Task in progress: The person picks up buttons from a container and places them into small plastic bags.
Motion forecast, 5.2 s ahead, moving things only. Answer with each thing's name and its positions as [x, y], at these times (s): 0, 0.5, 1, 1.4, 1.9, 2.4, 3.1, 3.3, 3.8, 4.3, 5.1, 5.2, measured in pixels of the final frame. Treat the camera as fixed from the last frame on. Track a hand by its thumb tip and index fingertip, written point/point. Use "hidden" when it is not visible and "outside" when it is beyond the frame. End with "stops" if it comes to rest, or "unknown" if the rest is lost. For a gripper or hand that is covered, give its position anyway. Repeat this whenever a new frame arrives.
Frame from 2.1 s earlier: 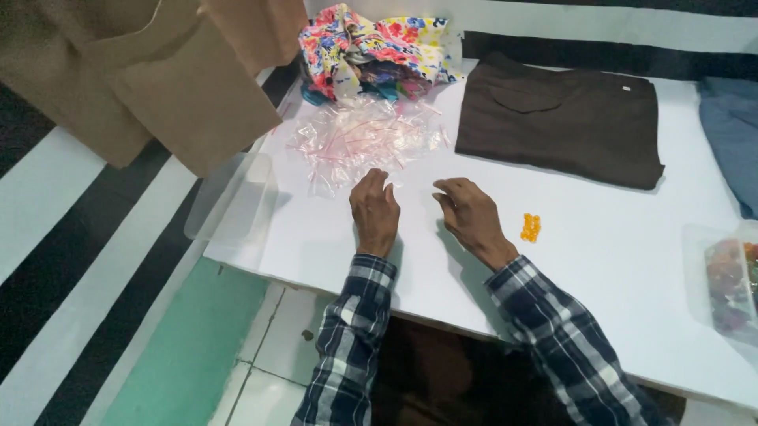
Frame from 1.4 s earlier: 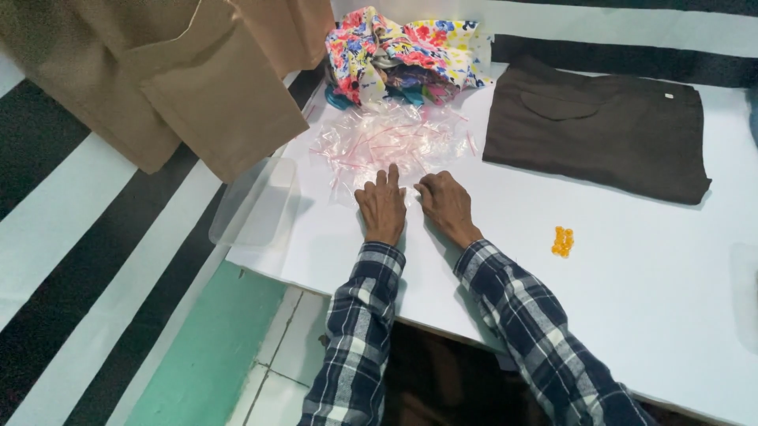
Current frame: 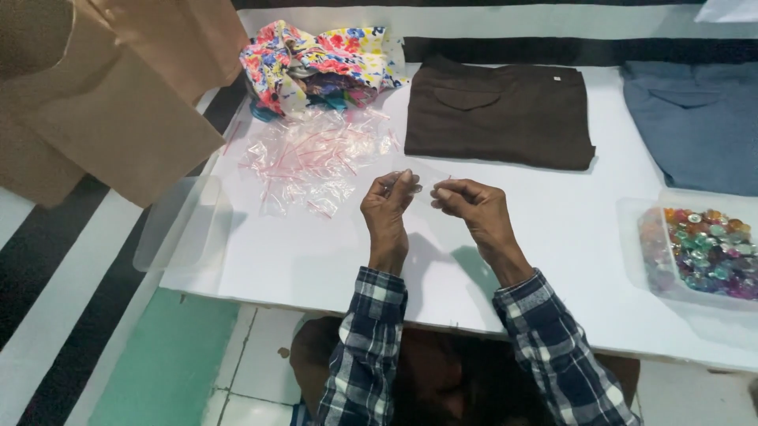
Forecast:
small clear zip bag: [424, 189] [463, 189] [501, 200] [499, 204] [505, 205] [502, 201] [501, 194] [487, 199] [470, 187] [470, 196] [470, 205] [471, 205]
left hand: [411, 171]/[407, 173] [476, 204]/[466, 194] [484, 205]/[488, 206] [483, 209]/[484, 206] [477, 204]/[486, 202] [480, 204]/[490, 200] [478, 198]/[483, 191] [470, 206]/[469, 191] [456, 192]/[454, 186] [455, 193]/[460, 185] [453, 200]/[458, 200] [453, 200]/[459, 196]
right hand: [433, 191]/[432, 186] [478, 202]/[478, 199] [497, 207]/[490, 201] [499, 211]/[492, 211] [492, 213]/[484, 212] [512, 206]/[525, 178] [493, 203]/[511, 165] [504, 196]/[517, 168] [476, 202]/[489, 180] [482, 205]/[487, 193] [473, 224]/[463, 218] [478, 223]/[466, 218]

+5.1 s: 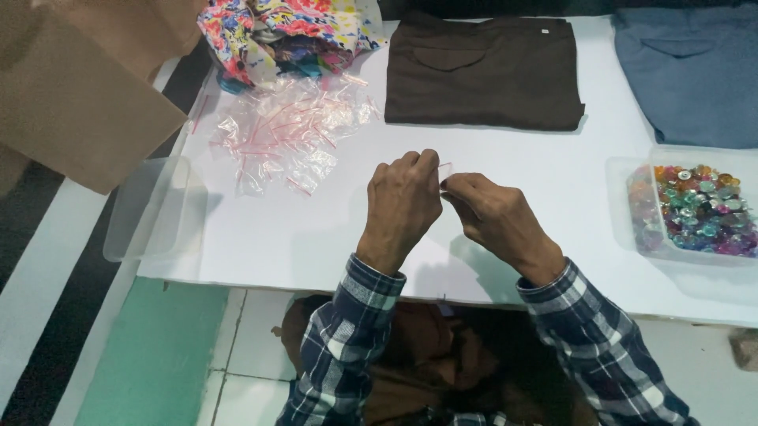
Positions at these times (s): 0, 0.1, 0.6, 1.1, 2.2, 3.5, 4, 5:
small clear zip bag: [445, 175] [446, 175] [453, 175] [435, 170] [419, 171] [421, 177] [420, 179] [430, 185]
orange button: hidden hidden hidden hidden hidden [457, 198] [457, 185] [427, 174]
left hand: [427, 171]/[434, 170] [427, 170]/[434, 166] [433, 171]/[442, 168] [402, 165]/[412, 160] [386, 168]/[391, 160] [388, 171]/[393, 169] [387, 172]/[395, 172] [416, 160]/[424, 164]
right hand: [450, 195]/[438, 189] [454, 194]/[441, 190] [458, 195]/[448, 193] [498, 180]/[490, 170] [460, 209]/[457, 200] [459, 205]/[456, 195] [460, 189]/[458, 184] [435, 176]/[435, 174]

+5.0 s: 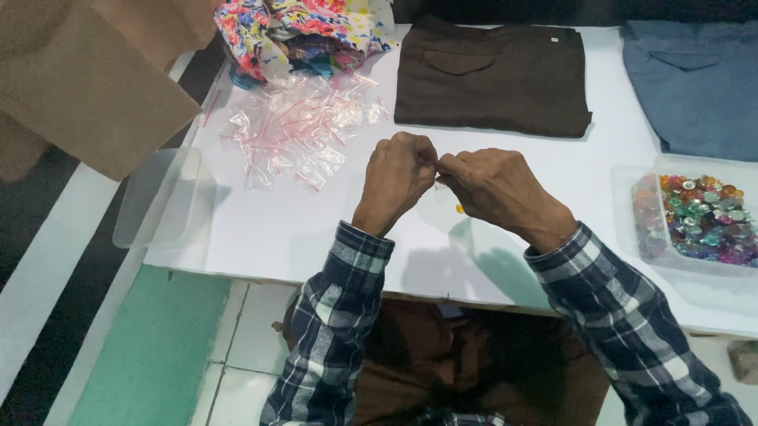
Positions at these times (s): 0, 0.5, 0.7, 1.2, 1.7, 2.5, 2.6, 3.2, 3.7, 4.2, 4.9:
small clear zip bag: [441, 183] [426, 173] [431, 181] [431, 181] [436, 192] [429, 173] [432, 177] [447, 185] [450, 191] [443, 190] [436, 179]
orange button: [438, 173] [424, 188] [430, 197] [429, 198] [436, 204] hidden hidden hidden hidden hidden hidden
orange button: [459, 209] [459, 209] [459, 209] [458, 197] [438, 176] hidden hidden hidden hidden hidden hidden
orange button: hidden hidden hidden hidden hidden hidden [481, 184] [484, 176] [442, 176] hidden hidden
left hand: [428, 159]/[435, 162] [406, 162]/[415, 160] [408, 170]/[416, 170] [407, 169]/[415, 170] [421, 174]/[430, 171] [409, 164]/[416, 163] [413, 167]/[420, 166] [424, 172]/[432, 171] [432, 168]/[443, 166] [429, 169]/[435, 163] [414, 170]/[423, 167]
right hand: [446, 175]/[446, 172] [471, 197]/[466, 187] [466, 218]/[458, 208] [461, 200]/[459, 191] [449, 181]/[441, 173] [490, 177]/[484, 173] [487, 189]/[483, 181] [493, 179]/[487, 169] [454, 180]/[445, 173] [453, 195]/[443, 189] [474, 193]/[475, 187]

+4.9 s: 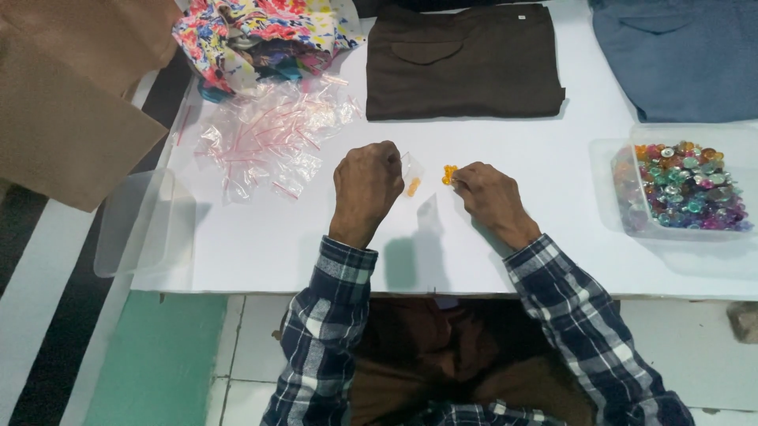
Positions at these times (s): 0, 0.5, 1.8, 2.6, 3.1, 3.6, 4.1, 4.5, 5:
small clear zip bag: [411, 176] [424, 186] [412, 181] [428, 187] [406, 181] [424, 187] [427, 194] [422, 194] [397, 186]
orange button: [454, 178] [419, 171] hidden hidden hidden hidden hidden hidden hidden
orange button: hidden hidden [458, 168] [419, 180] hidden hidden hidden hidden hidden
orange button: hidden hidden [446, 180] [445, 180] [445, 180] [437, 168] [419, 184] hidden hidden
left hand: [388, 169]/[396, 166] [404, 168]/[413, 165] [389, 176]/[397, 169] [411, 173]/[418, 166] [384, 174]/[391, 170] [402, 178]/[411, 171] [412, 171]/[420, 166] [410, 170]/[418, 165] [376, 171]/[384, 168]
right hand: [454, 184]/[456, 178] [429, 173]/[416, 163] [461, 171]/[458, 163] [431, 179]/[423, 178] [447, 187]/[444, 178] [442, 175]/[441, 165] [428, 185]/[422, 183] [428, 197]/[434, 195] [440, 179]/[438, 169]

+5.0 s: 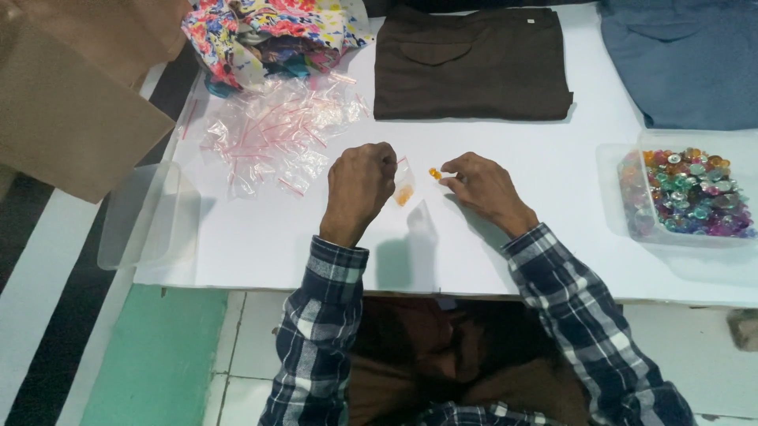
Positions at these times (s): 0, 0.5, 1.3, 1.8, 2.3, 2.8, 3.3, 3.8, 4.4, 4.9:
small clear zip bag: [404, 185] [414, 188] [414, 185] [402, 188] [429, 193] [431, 189] [437, 182] [431, 189] [428, 187] [413, 191]
orange button: [438, 176] [441, 161] hidden hidden hidden hidden hidden hidden hidden hidden
left hand: [383, 169]/[392, 167] [394, 176]/[404, 169] [394, 171]/[403, 165] [378, 175]/[388, 165] [407, 169]/[418, 163] [413, 165]/[423, 165] [431, 175]/[417, 141] [429, 166]/[427, 162] [424, 162]/[422, 162] [407, 168]/[406, 169]
right hand: [446, 180]/[444, 169] [445, 167]/[442, 157] [433, 162]/[424, 155] [438, 179]/[436, 171] [438, 177]/[428, 165] [445, 170]/[441, 148] [440, 164]/[442, 158] [429, 160]/[427, 159] [426, 157]/[426, 158] [401, 161]/[402, 163]

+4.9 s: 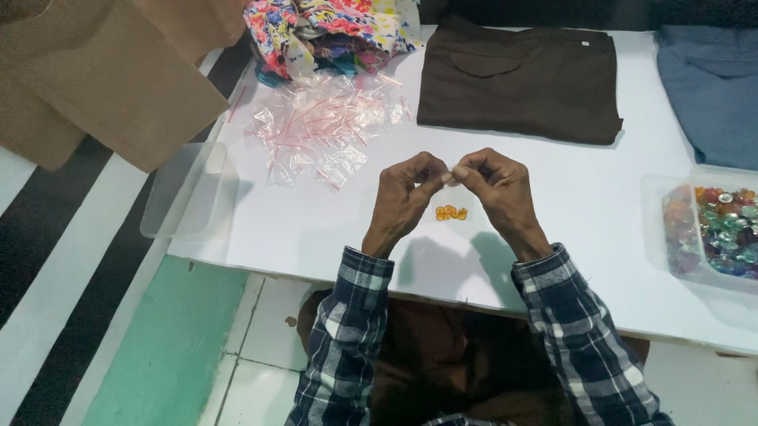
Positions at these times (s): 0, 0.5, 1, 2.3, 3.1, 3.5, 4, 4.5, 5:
small clear zip bag: [451, 199] [424, 166] [321, 188] [216, 204] [216, 204] [216, 204] hidden hidden hidden
left hand: [453, 175]/[451, 176] [400, 156]/[400, 156] [304, 215]/[303, 210] [220, 241]/[212, 235] [249, 226]/[220, 222] [406, 193]/[394, 179] [671, 184]/[677, 159] [725, 207]/[752, 201] [726, 210]/[738, 212]
right hand: [449, 168]/[448, 170] [432, 177]/[435, 163] [333, 188]/[336, 176] [234, 197]/[218, 192] [280, 198]/[264, 170] [433, 173]/[435, 146] [742, 170]/outside outside outside/[757, 189]

